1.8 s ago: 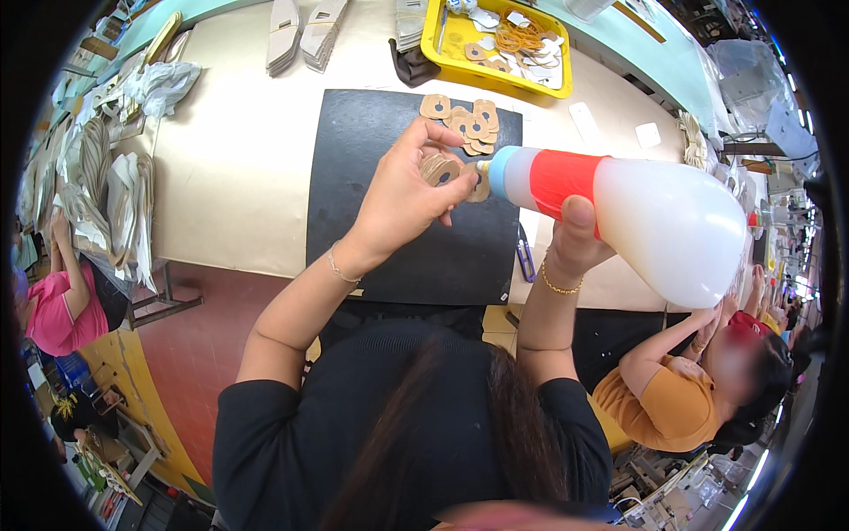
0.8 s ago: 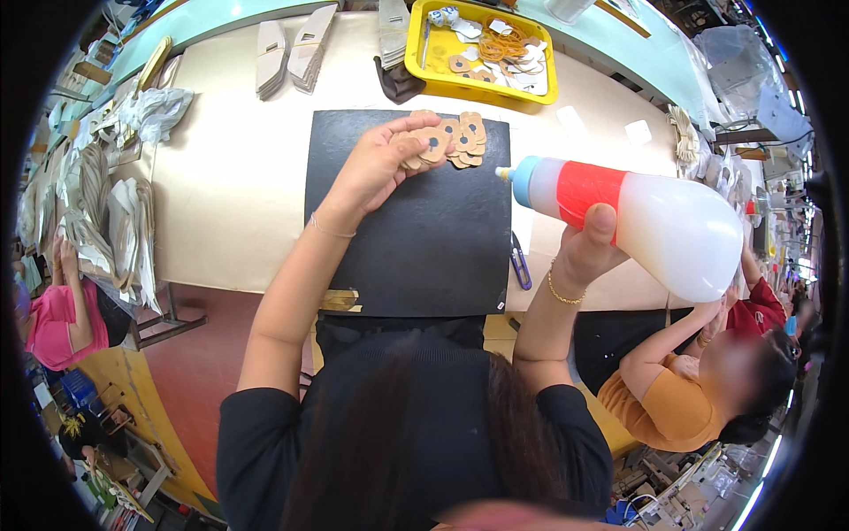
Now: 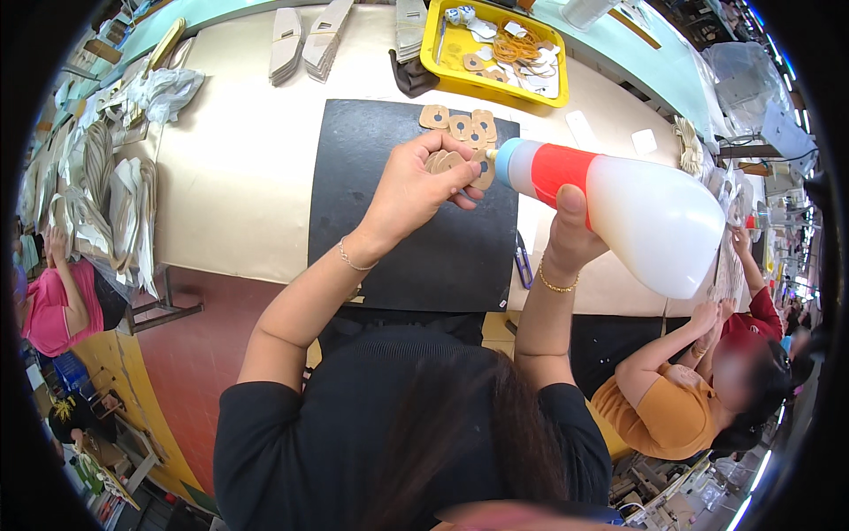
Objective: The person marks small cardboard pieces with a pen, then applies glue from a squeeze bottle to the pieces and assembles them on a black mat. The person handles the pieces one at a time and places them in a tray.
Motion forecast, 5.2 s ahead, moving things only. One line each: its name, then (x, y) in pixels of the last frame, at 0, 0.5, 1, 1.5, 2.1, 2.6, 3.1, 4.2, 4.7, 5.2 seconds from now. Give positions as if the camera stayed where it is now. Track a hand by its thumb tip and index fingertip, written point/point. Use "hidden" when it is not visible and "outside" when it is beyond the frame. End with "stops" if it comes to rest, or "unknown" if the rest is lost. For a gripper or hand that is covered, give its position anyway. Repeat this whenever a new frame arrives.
glue squeeze bottle with red band: (614, 200) (613, 220) (621, 220) (625, 220) (619, 205) (629, 207) (607, 215) (621, 205) (626, 202) (605, 207)
small stack of brown cardboard pieces: (444, 163) (443, 166) (441, 170) (417, 144) (441, 173) (441, 172) (441, 167) (449, 176) (451, 173) (452, 167)
left hand: (480, 165)/(471, 157) (477, 158)/(464, 158) (469, 167)/(460, 167) (425, 132)/(428, 127) (473, 177)/(470, 176) (473, 174)/(470, 174) (470, 167)/(468, 167) (479, 179)/(476, 176) (481, 171)/(480, 174) (482, 166)/(479, 168)
right hand: (563, 192)/(594, 162) (564, 219)/(595, 182) (583, 216)/(617, 183) (593, 219)/(618, 188) (566, 197)/(585, 165) (575, 198)/(593, 169) (549, 214)/(578, 181) (575, 195)/(603, 171) (575, 184)/(602, 165) (553, 201)/(581, 177)

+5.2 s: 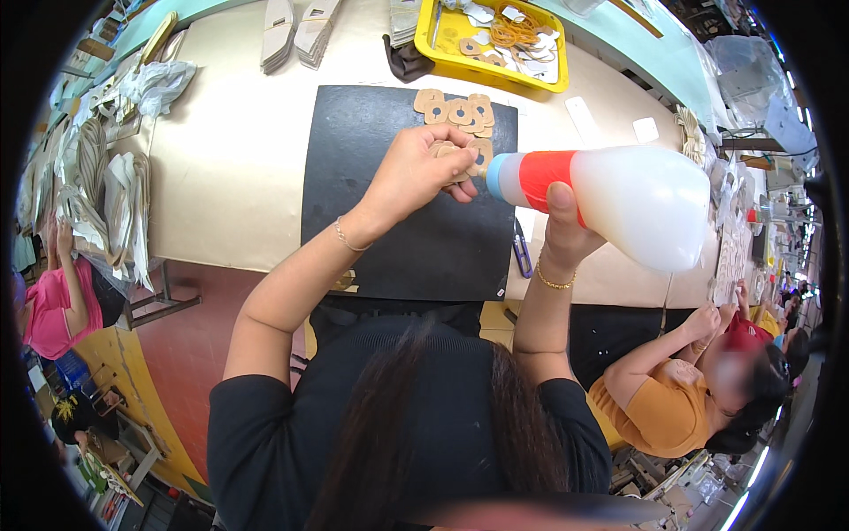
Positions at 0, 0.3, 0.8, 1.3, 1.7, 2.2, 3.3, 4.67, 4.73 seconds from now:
glue squeeze bottle with red band: (606, 194) (628, 207) (638, 211) (636, 197) (621, 191) (628, 210) (638, 207) (622, 210) (622, 209)
small stack of brown cardboard pieces: (447, 153) (454, 138) (436, 136) (447, 157) (453, 163) (450, 162) (437, 142) (451, 169) (451, 169)
brown cardboard piece with hole: hidden hidden (460, 138) (482, 166) (485, 182) (483, 170) hidden hidden hidden
brown cardboard piece with hole: hidden hidden hidden hidden hidden hidden (470, 153) (488, 173) (487, 173)
left hand: (478, 151)/(476, 154) (482, 142)/(475, 143) (469, 138)/(468, 131) (479, 166)/(477, 163) (479, 176)/(480, 175) (478, 167)/(475, 167) (470, 153)/(470, 141) (489, 171)/(486, 179) (486, 170)/(485, 179)
right hand: (551, 187)/(581, 162) (583, 198)/(614, 170) (601, 198)/(624, 172) (587, 184)/(610, 155) (560, 179)/(583, 154) (581, 205)/(609, 172) (604, 200)/(626, 173) (571, 205)/(602, 174) (572, 209)/(604, 176)

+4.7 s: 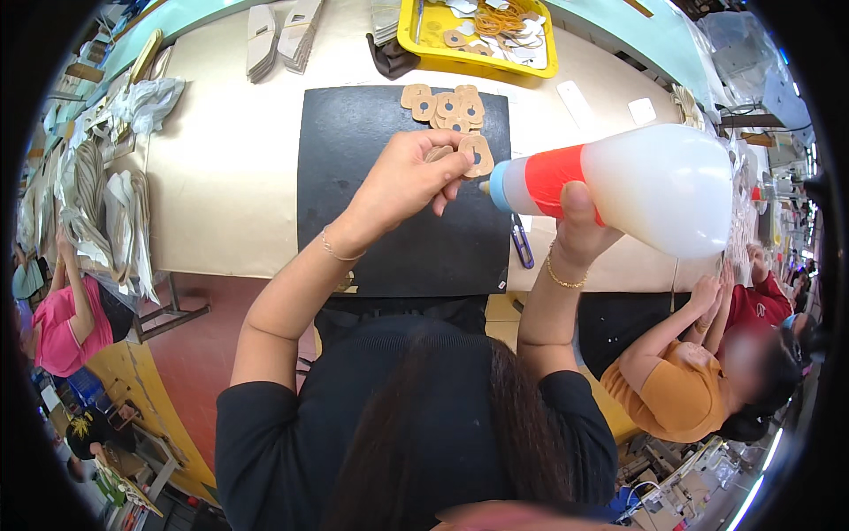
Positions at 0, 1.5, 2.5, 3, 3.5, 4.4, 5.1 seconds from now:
small stack of brown cardboard pieces: (439, 155) (415, 143) (423, 142) (401, 118) (402, 132) (415, 144) (425, 138)
brown cardboard piece with hole: hidden (452, 142) (462, 139) (425, 113) (420, 107) (420, 107) hidden
brown cardboard piece with hole: hidden hidden hidden hidden (433, 133) (455, 149) (455, 134)
left hand: (474, 154)/(475, 163) (455, 141)/(453, 139) (458, 134)/(450, 138) (423, 113)/(415, 112) (431, 131)/(431, 119) (449, 141)/(445, 139) (448, 125)/(443, 128)
right hand: (562, 186)/(595, 152) (528, 170)/(592, 125) (534, 189)/(598, 144) (561, 188)/(590, 152) (557, 168)/(580, 134) (561, 166)/(584, 136) (562, 179)/(588, 147)

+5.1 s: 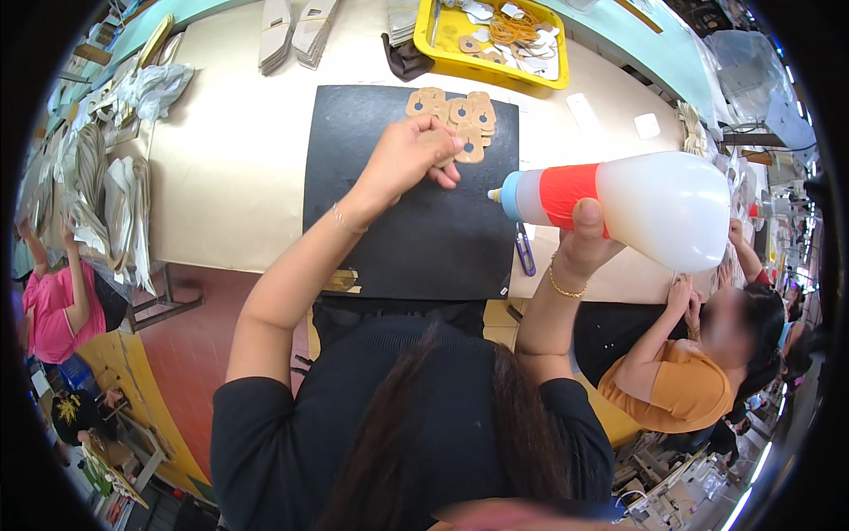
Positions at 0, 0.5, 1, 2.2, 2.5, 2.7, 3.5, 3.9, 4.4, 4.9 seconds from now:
glue squeeze bottle with red band: (622, 202) (640, 205) (626, 197) (618, 220) (641, 222) (636, 226) (631, 205) (624, 200) (636, 209) (614, 205)
small stack of brown cardboard pieces: (438, 149) (427, 134) (444, 159) (446, 167) (442, 147) (446, 123) (441, 157) (439, 158) (435, 156) (433, 153)
brown cardboard piece with hole: hidden (456, 139) (475, 163) (472, 151) (463, 131) (465, 115) stops
left hand: (462, 137)/(456, 139) (462, 138)/(456, 134) (486, 173)/(476, 161) (477, 149)/(452, 166) (470, 132)/(445, 148) (469, 112)/(446, 121) (477, 164)/(479, 157) (476, 170)/(467, 164) (472, 162)/(467, 160) (469, 154)/(464, 154)
right hand: (575, 200)/(600, 169) (602, 199)/(624, 165) (569, 186)/(606, 149) (553, 218)/(600, 175) (591, 222)/(625, 180) (584, 225)/(625, 183) (577, 199)/(606, 154) (566, 194)/(594, 151) (587, 205)/(616, 165) (561, 206)/(589, 170)

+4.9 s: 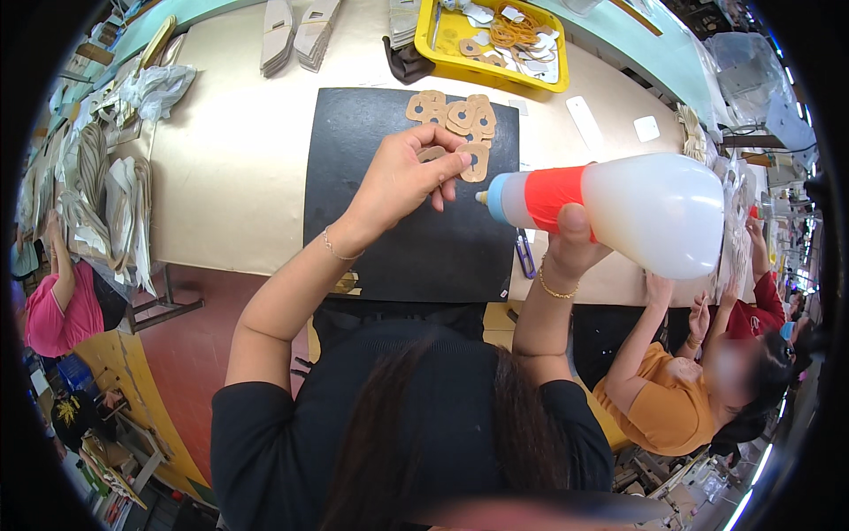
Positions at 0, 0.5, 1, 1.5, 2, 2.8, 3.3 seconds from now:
glue squeeze bottle with red band: (613, 207) (638, 218) (643, 210) (632, 206) (637, 213) (633, 221) (632, 225)
small stack of brown cardboard pieces: (432, 155) (443, 110) (426, 148) (436, 159) (435, 156) (444, 164) (420, 123)
brown cardboard piece with hole: hidden hidden (454, 157) (475, 170) (480, 167) (484, 173) (453, 123)
left hand: (468, 157)/(463, 157) (457, 106)/(457, 92) (465, 155)/(464, 136) (478, 165)/(472, 163) (479, 161)/(473, 161) (482, 167)/(472, 167) (431, 124)/(421, 117)
right hand: (560, 208)/(588, 172) (601, 212)/(628, 181) (607, 204)/(633, 168) (578, 196)/(599, 162) (591, 206)/(614, 170) (595, 222)/(623, 181) (596, 217)/(624, 193)

